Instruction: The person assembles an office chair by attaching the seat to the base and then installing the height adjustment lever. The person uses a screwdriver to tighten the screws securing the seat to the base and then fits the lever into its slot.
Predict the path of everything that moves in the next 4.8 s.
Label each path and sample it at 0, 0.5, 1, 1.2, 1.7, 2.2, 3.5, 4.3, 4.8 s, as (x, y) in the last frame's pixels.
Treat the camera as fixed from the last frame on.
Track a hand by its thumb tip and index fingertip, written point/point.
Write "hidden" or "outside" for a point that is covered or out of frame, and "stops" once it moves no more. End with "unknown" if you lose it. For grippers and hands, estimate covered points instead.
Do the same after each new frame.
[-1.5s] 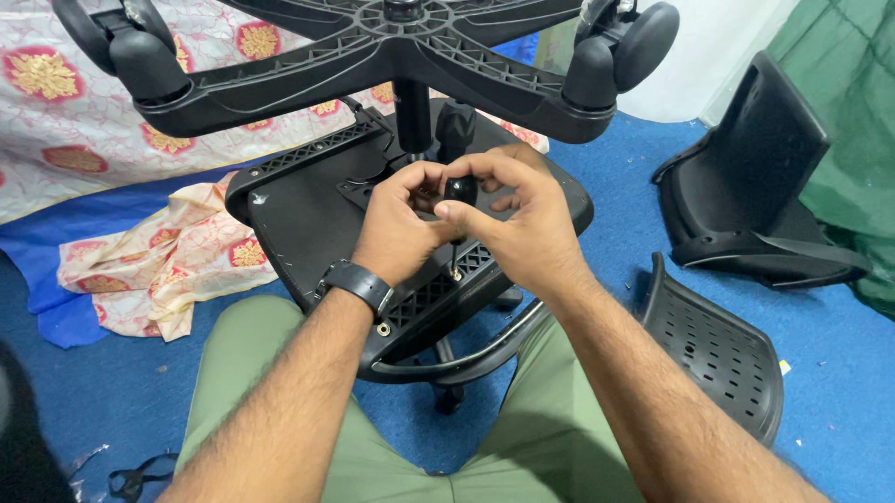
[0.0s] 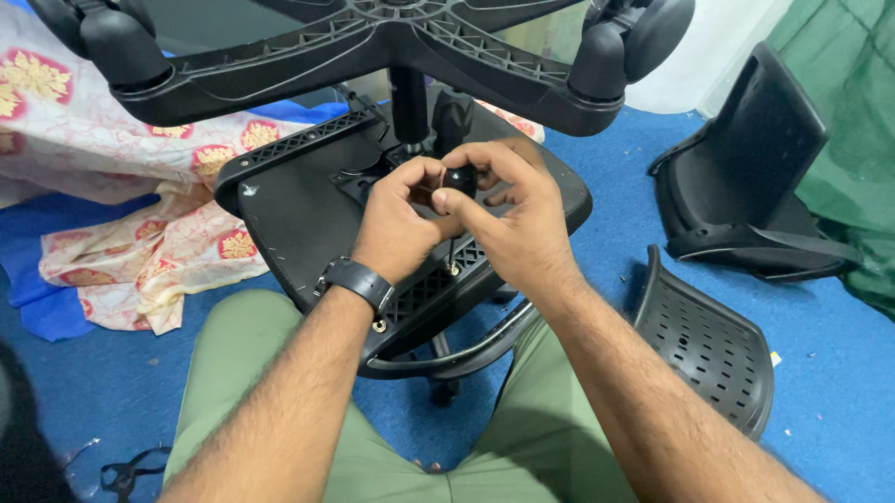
black-handled screwdriver: (456, 204) (459, 202) (461, 197) (463, 197) (460, 202) (455, 201) (513, 201) (557, 193) (546, 195)
left hand: (470, 210)/(457, 178) (472, 213)/(457, 171) (473, 217)/(462, 172) (466, 208)/(461, 167) (469, 214)/(461, 179) (463, 220)/(458, 192) (435, 251)/(431, 249) (449, 312)/(443, 252) (399, 310)/(413, 247)
right hand: (443, 200)/(453, 161) (447, 197)/(457, 162) (453, 195)/(462, 154) (463, 194)/(467, 153) (457, 202)/(459, 161) (453, 207)/(451, 157) (503, 199)/(513, 154) (557, 175)/(576, 138) (543, 180)/(567, 140)

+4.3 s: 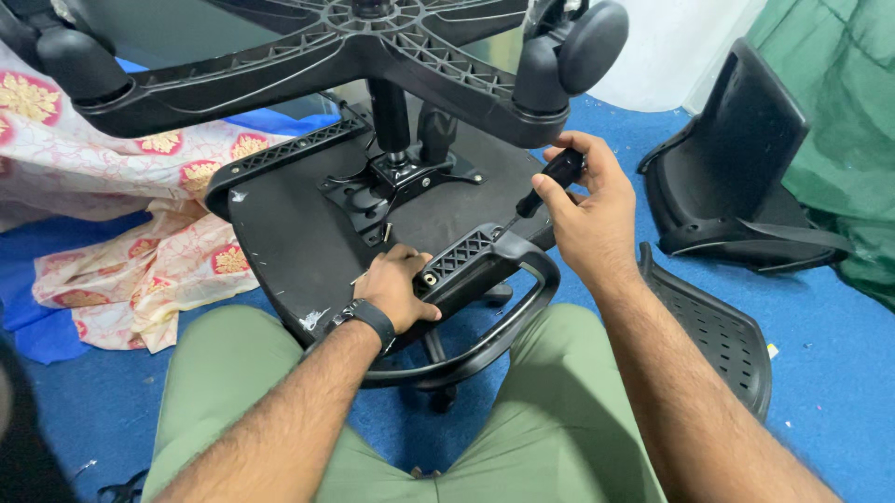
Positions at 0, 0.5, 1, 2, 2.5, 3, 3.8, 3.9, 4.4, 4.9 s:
black-handled screwdriver: (538, 196) (527, 198) (475, 205) (392, 206) (383, 199) stops
black office chair seat with wheeled base: (400, 176) (401, 175) (396, 176) (364, 168) stops
left hand: (437, 318)/(430, 257) (388, 317)/(400, 254) (321, 300)/(365, 250) (391, 231)/(401, 201) (403, 233)/(377, 216) (395, 228)/(391, 197) (400, 235)/(387, 212) (407, 237)/(387, 216) (409, 237)/(385, 218) (402, 232)/(384, 212)
right hand: (537, 178)/(554, 141) (524, 183)/(546, 143) (473, 199)/(484, 148) (380, 208)/(382, 158) (360, 196)/(369, 155) (371, 190)/(365, 154) (372, 191)/(379, 168) (365, 193)/(374, 171) stops

